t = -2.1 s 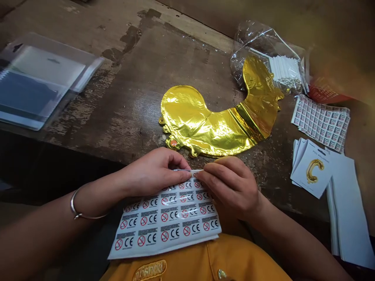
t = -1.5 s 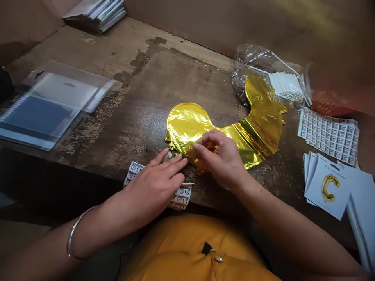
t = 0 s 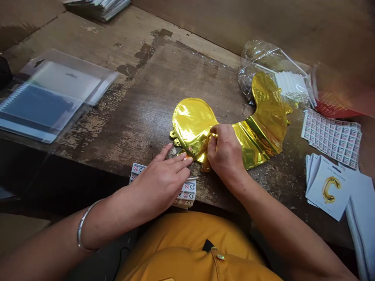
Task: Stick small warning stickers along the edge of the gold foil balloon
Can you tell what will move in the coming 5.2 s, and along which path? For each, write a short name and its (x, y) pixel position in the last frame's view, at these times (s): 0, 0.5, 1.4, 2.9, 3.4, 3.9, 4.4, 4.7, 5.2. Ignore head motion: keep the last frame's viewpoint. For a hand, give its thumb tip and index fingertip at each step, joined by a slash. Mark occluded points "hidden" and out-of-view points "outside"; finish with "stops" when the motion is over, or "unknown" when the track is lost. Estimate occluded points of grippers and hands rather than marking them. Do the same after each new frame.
sheet of CE warning stickers: (165, 186) (162, 186) (177, 189) (180, 222) (178, 225) (174, 229) stops
left hand: (183, 177)/(186, 179) (175, 180)/(173, 182) (193, 173)/(188, 176) (196, 197)/(190, 201) (198, 199)/(192, 201) (196, 196)/(188, 199) stops
right hand: (212, 138)/(207, 136) (196, 153)/(193, 157) (235, 141)/(227, 137) (212, 188)/(206, 180) (205, 194)/(200, 192) (205, 198)/(199, 192) (204, 192)/(201, 189) (202, 194)/(196, 183) (203, 193)/(199, 193)

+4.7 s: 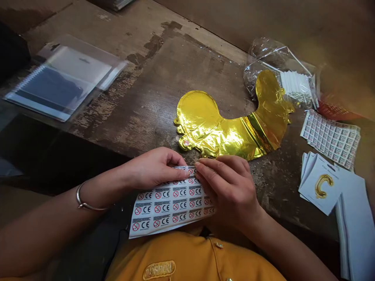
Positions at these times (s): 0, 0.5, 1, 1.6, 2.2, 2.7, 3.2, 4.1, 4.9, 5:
sheet of CE warning stickers: (173, 203) (174, 203) (187, 179) (187, 177) (187, 177) (186, 178) (188, 174) stops
gold foil letter balloon: (234, 137) (234, 137) (234, 137) (234, 137) (234, 137) (234, 137) (236, 134) (235, 134) (225, 140) (227, 140)
left hand: (194, 174)/(186, 178) (193, 176)/(187, 179) (182, 170)/(180, 174) (180, 166)/(182, 169) (181, 167)/(183, 169) (179, 168)/(180, 171) (178, 163)/(177, 167) (191, 162)/(186, 164) stops
right hand: (201, 176)/(196, 165) (202, 174)/(198, 174) (206, 133)/(207, 136) (198, 135)/(198, 141) (195, 136)/(197, 141) (195, 148)/(189, 137) (201, 132)/(200, 138) (204, 142)/(205, 137) (307, 94)/(300, 98) (293, 98)/(288, 97)

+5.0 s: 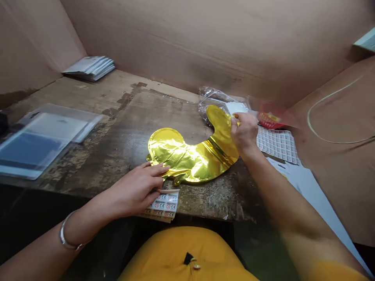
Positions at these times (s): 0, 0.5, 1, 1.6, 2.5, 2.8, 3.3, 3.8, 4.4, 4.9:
sheet of CE warning stickers: (162, 205) (163, 211) (157, 228) (152, 231) (151, 227) (151, 227) (153, 228) (150, 227) (165, 207) (162, 208)
left hand: (160, 190)/(158, 196) (161, 205)/(159, 205) (166, 205)/(163, 208) (165, 204)/(159, 210) (164, 202)/(164, 206) (164, 203)/(164, 205) (165, 203)/(164, 205) (164, 199)/(162, 204) (153, 202)/(156, 204) (153, 195)/(153, 200)
right hand: (228, 124)/(227, 122) (176, 199)/(181, 206) (172, 199)/(169, 196) (174, 206)/(164, 203) (174, 207)/(163, 202) (172, 199)/(167, 192) (173, 199)/(167, 196) (174, 202)/(164, 200) (182, 169)/(182, 170) (170, 163)/(171, 167)

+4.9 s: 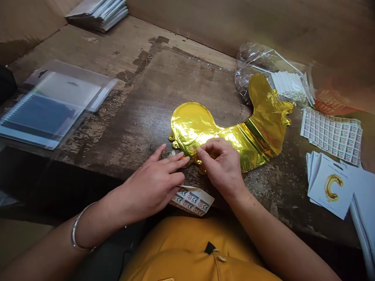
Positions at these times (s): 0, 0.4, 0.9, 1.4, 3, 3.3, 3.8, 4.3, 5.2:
sheet of CE warning stickers: (189, 199) (188, 200) (189, 199) (189, 200) hidden (195, 198) (206, 199) (199, 209) (191, 209)
right hand: (199, 148)/(199, 153) (195, 148)/(195, 153) (194, 149)/(194, 153) (193, 146)/(199, 146) (217, 150)/(215, 150) (283, 105)/(283, 111) (222, 183)/(219, 168) (218, 187)/(213, 177) (204, 194)/(196, 188)

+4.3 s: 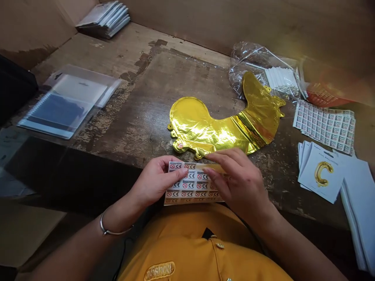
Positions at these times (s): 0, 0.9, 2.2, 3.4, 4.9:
sheet of CE warning stickers: (192, 184) (185, 185) (190, 179) (190, 177) (194, 177)
left hand: (192, 170)/(185, 171) (189, 166)/(187, 176) (181, 166)/(184, 166) (177, 161)/(183, 159) (183, 160)/(186, 158)
right hand: (208, 166)/(205, 158) (197, 174)/(189, 166) (202, 133)/(205, 137) (189, 137)/(191, 143) (197, 128)/(208, 140)

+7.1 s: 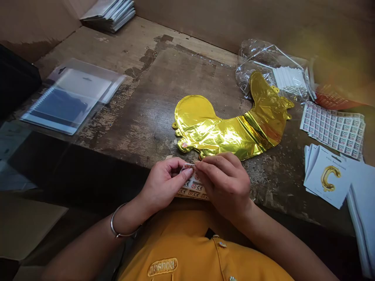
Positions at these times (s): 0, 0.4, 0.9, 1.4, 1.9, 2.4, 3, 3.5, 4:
sheet of CE warning stickers: (192, 184) (191, 184) (191, 184) (191, 184) (188, 191) (195, 181) stops
left hand: (194, 170)/(193, 173) (196, 170)/(194, 175) (194, 169)/(193, 173) (194, 168)/(193, 174) (197, 175)/(193, 172) (182, 165)/(188, 164) (182, 163)/(185, 162) (182, 164)/(185, 163) (181, 162)/(186, 160)
right hand: (199, 168)/(196, 166) (199, 170)/(194, 168) (198, 169)/(193, 165) (198, 171)/(191, 166) (195, 177)/(188, 173) (204, 136)/(205, 140) (194, 137)/(195, 143) (195, 139)/(195, 145) (206, 134)/(201, 132)

